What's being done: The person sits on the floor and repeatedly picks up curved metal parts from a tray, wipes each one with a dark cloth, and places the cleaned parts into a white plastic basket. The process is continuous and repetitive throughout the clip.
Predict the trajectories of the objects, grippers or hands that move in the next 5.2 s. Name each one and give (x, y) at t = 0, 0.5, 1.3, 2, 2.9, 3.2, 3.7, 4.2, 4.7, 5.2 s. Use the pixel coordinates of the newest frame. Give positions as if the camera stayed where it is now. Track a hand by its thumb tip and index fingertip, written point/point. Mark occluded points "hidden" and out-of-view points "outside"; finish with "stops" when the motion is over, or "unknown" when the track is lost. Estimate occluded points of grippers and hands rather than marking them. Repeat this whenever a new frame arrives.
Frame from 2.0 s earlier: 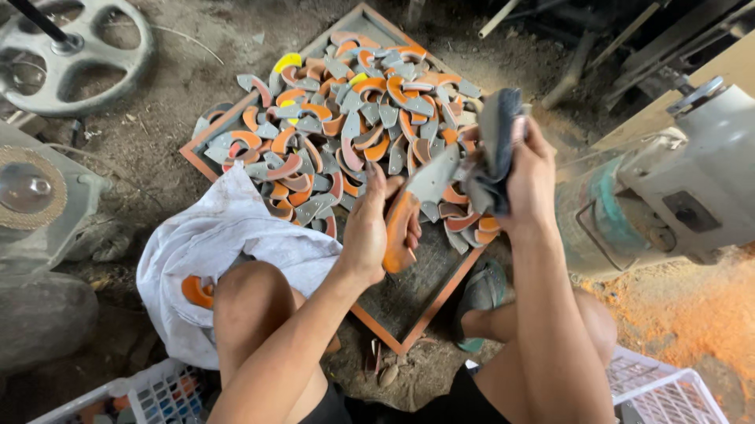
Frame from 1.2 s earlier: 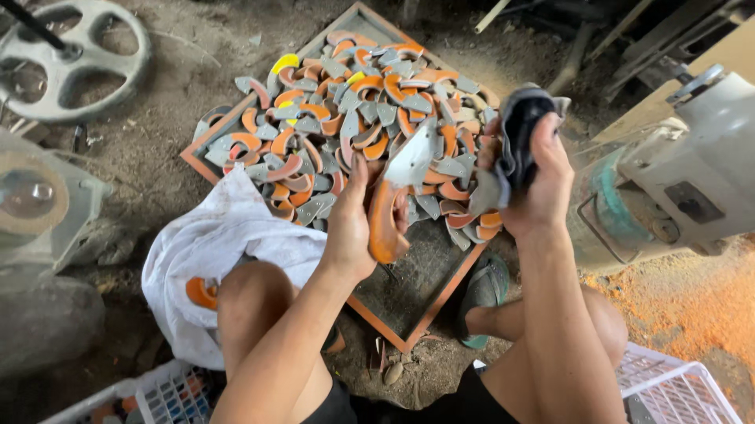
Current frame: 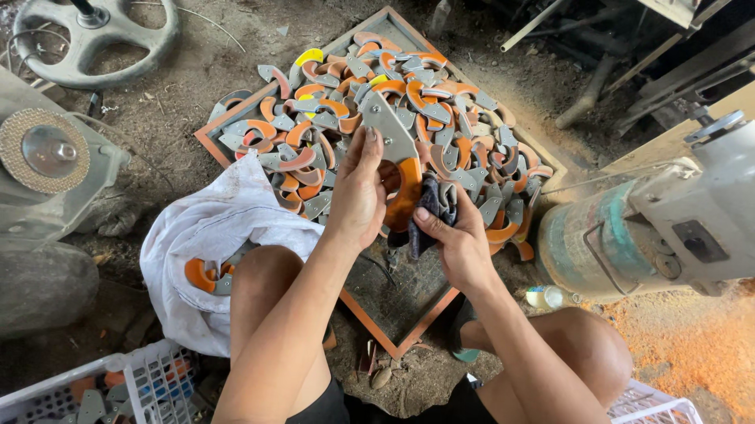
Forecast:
dark blue-grey wiping cloth: (433, 210) (413, 213) (462, 184) (467, 168) (483, 167) (482, 166) (507, 147) (559, 129) (568, 121) (381, 234)
curved orange and grey metal part: (399, 155) (381, 143) (428, 200) (441, 207) (216, 234) hidden hidden hidden hidden hidden
curved orange and grey metal part: hidden hidden hidden hidden hidden hidden hidden hidden (341, 181) (375, 178)
white fabric sack: (222, 241) (222, 241) (222, 241) (222, 241) (222, 241) (226, 252) (217, 274) (218, 250) stops
left hand: (368, 131)/(386, 121) (351, 134)/(379, 119) (413, 175)/(442, 187) (396, 177)/(444, 193) (248, 234)/(221, 202) (177, 276)/(141, 273) (133, 330)/(117, 323) (329, 204)/(329, 200) (344, 164)/(340, 162) (361, 157)/(386, 163)
right hand: (419, 209)/(427, 190) (400, 236)/(408, 199) (448, 180)/(452, 173) (483, 153)/(463, 152) (477, 156)/(475, 157) (478, 158)/(475, 157) (490, 148)/(507, 150) (553, 147)/(570, 115) (566, 128)/(573, 111) (392, 236)/(402, 213)

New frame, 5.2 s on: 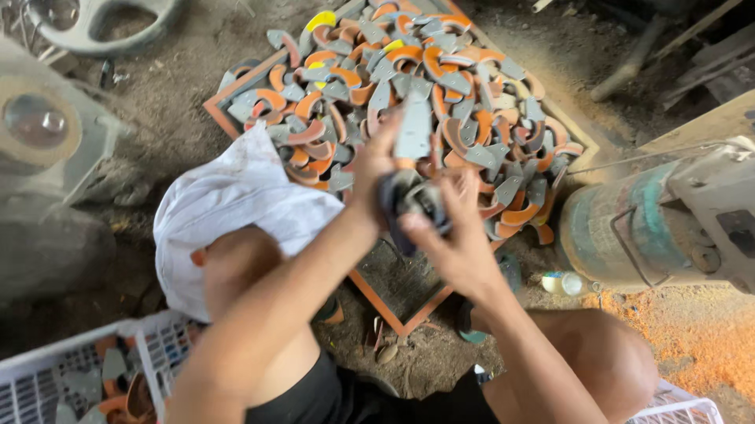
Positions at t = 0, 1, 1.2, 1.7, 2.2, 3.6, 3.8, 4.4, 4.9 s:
dark blue-grey wiping cloth: (413, 206) (494, 168) (585, 126) (444, 185) (563, 165) (521, 176) (432, 193) (432, 182) (442, 233)
curved orange and grey metal part: (412, 141) (463, 219) (493, 200) (465, 124) (456, 165) (419, 148) (407, 131) (414, 154) (427, 147)
left hand: (398, 116)/(426, 124) (461, 162)/(479, 194) (471, 184)/(490, 211) (426, 119)/(458, 133) (435, 150)/(460, 157) (387, 117)/(421, 120) (356, 113)/(412, 121) (370, 117)/(418, 109) (386, 120)/(428, 107)
right hand: (425, 210)/(438, 184) (544, 125)/(531, 132) (617, 99)/(590, 119) (443, 174)/(472, 154) (569, 136)/(581, 122) (625, 143)/(554, 130) (465, 198)/(448, 196) (422, 181)/(444, 167) (447, 178)/(446, 155)

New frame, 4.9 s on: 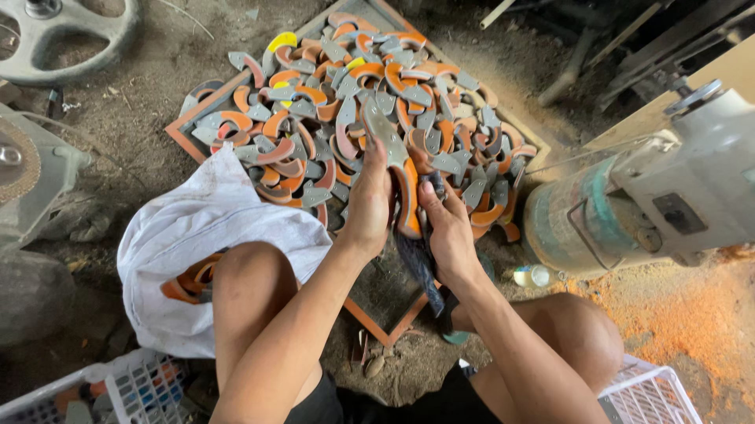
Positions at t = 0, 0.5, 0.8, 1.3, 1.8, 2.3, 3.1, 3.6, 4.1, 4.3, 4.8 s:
dark blue-grey wiping cloth: (422, 241) (442, 178) (447, 191) (438, 177) (464, 190) (445, 179) (474, 187) (479, 191) (496, 152) (532, 157) (487, 192)
curved orange and grey metal part: (399, 165) (412, 233) (421, 244) (417, 237) (428, 213) (419, 200) (432, 252) (414, 207) (456, 234) (458, 206) (429, 239)
left hand: (360, 145)/(395, 131) (411, 168)/(440, 191) (418, 181)/(437, 206) (414, 176)/(438, 199) (405, 175)/(438, 189) (399, 178)/(426, 187) (434, 193)/(455, 203) (400, 171)/(421, 182) (463, 228)/(465, 206) (438, 149)/(483, 151) (435, 152)/(436, 142)
right hand: (420, 190)/(415, 172) (428, 218)/(451, 129) (416, 201)/(441, 153) (435, 172)/(453, 149) (478, 159)/(465, 140) (434, 203)/(436, 160) (434, 194)/(439, 171) (506, 137)/(472, 140) (474, 149)/(448, 183) (516, 159)/(467, 189) (448, 217)/(444, 204)

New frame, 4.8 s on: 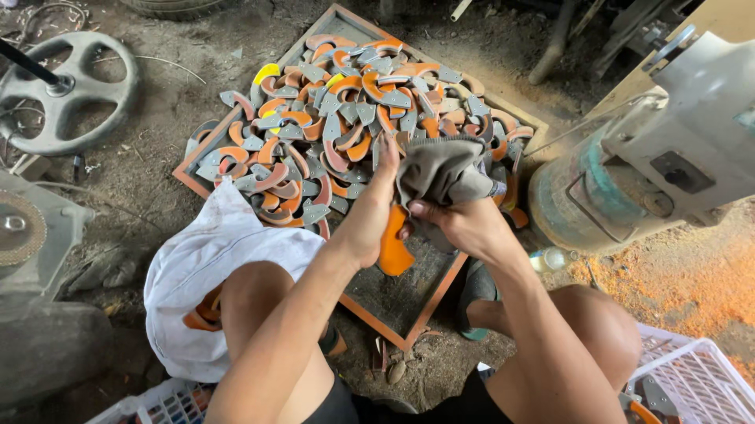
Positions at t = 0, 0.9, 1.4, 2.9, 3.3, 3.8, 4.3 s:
dark blue-grey wiping cloth: (446, 174) (440, 130) (486, 141) (480, 175) (451, 163) (497, 137) (477, 131)
curved orange and grey metal part: (396, 230) (396, 217) (416, 188) hidden hidden hidden hidden
left hand: (378, 145)/(392, 133) (346, 165)/(394, 169) (405, 175)/(410, 192) (583, 190)/(576, 171) (444, 180)/(453, 163) (296, 201)/(294, 189) (302, 195)/(302, 179)
right hand: (410, 206)/(408, 193) (421, 138)/(424, 118) (457, 132)/(454, 133) (442, 186)/(461, 157) (443, 202)/(454, 143) (516, 128)/(515, 118) (484, 145)/(483, 115)

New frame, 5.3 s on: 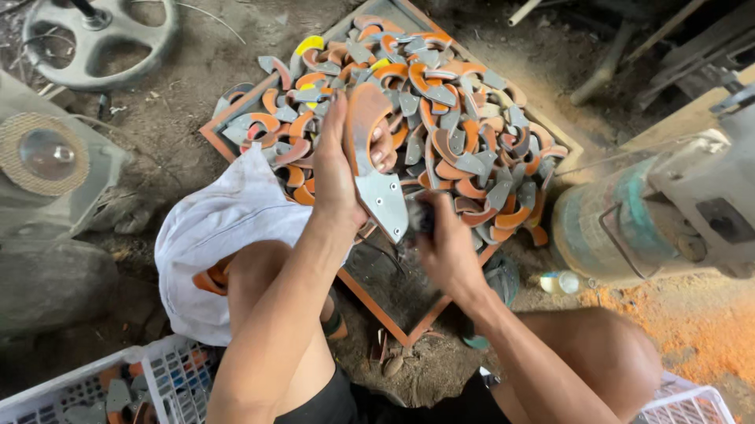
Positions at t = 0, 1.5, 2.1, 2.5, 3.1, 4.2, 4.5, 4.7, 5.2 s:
dark blue-grey wiping cloth: (421, 218) (492, 178) (417, 186) (402, 221) (466, 207) (510, 173) (442, 222) (494, 175) (590, 149)
curved orange and grey metal part: (370, 165) (425, 213) (406, 194) (395, 154) (399, 186) (444, 228) (425, 155) (444, 161) (439, 160)
left hand: (334, 86)/(375, 111) (414, 159)/(432, 155) (376, 129)/(403, 115) (345, 126)/(386, 112) (351, 116)/(411, 122) (423, 155)/(458, 162) (398, 126)/(401, 119) (414, 153)/(402, 155) (416, 148)/(435, 160)
right hand: (425, 226)/(425, 197) (532, 122)/(501, 126) (432, 164)/(432, 159) (404, 211)/(428, 172) (482, 164)/(469, 165) (512, 148)/(491, 158) (452, 196)/(444, 179) (492, 159)/(477, 166) (631, 135)/(609, 105)

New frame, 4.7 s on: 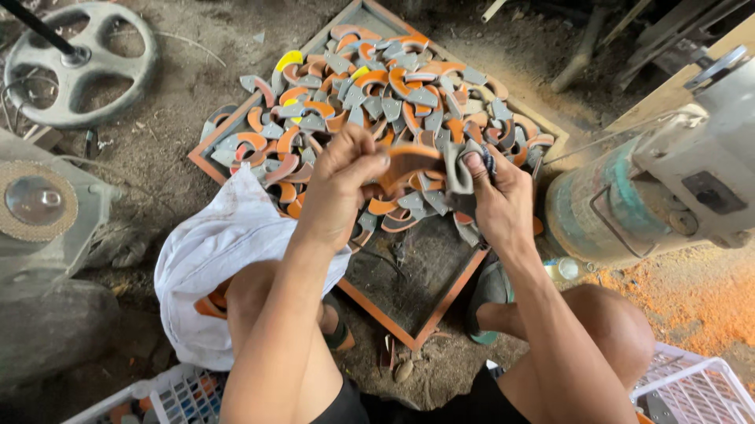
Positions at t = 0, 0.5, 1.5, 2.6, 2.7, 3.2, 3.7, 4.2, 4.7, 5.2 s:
dark blue-grey wiping cloth: (466, 171) (554, 138) (402, 218) (391, 216) (395, 222) (399, 225) (397, 228) (391, 224) (389, 226) (389, 230)
curved orange and grey metal part: (415, 163) (411, 162) (361, 139) (342, 166) (348, 163) (354, 163) (353, 161) (355, 163) (353, 164) (345, 164)
left hand: (384, 157)/(373, 160) (387, 152)/(407, 161) (318, 123)/(376, 127) (306, 124)/(329, 139) (322, 124)/(341, 138) (340, 130)/(355, 145) (342, 123)/(359, 136) (336, 130)/(351, 144) (335, 133)/(352, 146) (324, 132)/(345, 141)
right hand: (462, 155)/(449, 164) (590, 121)/(567, 94) (404, 209)/(410, 186) (374, 235)/(384, 192) (369, 240)/(374, 196) (372, 239)/(375, 202) (370, 236)/(376, 199) (365, 234)/(370, 200) (364, 237)/(371, 202) (362, 243)/(366, 204)

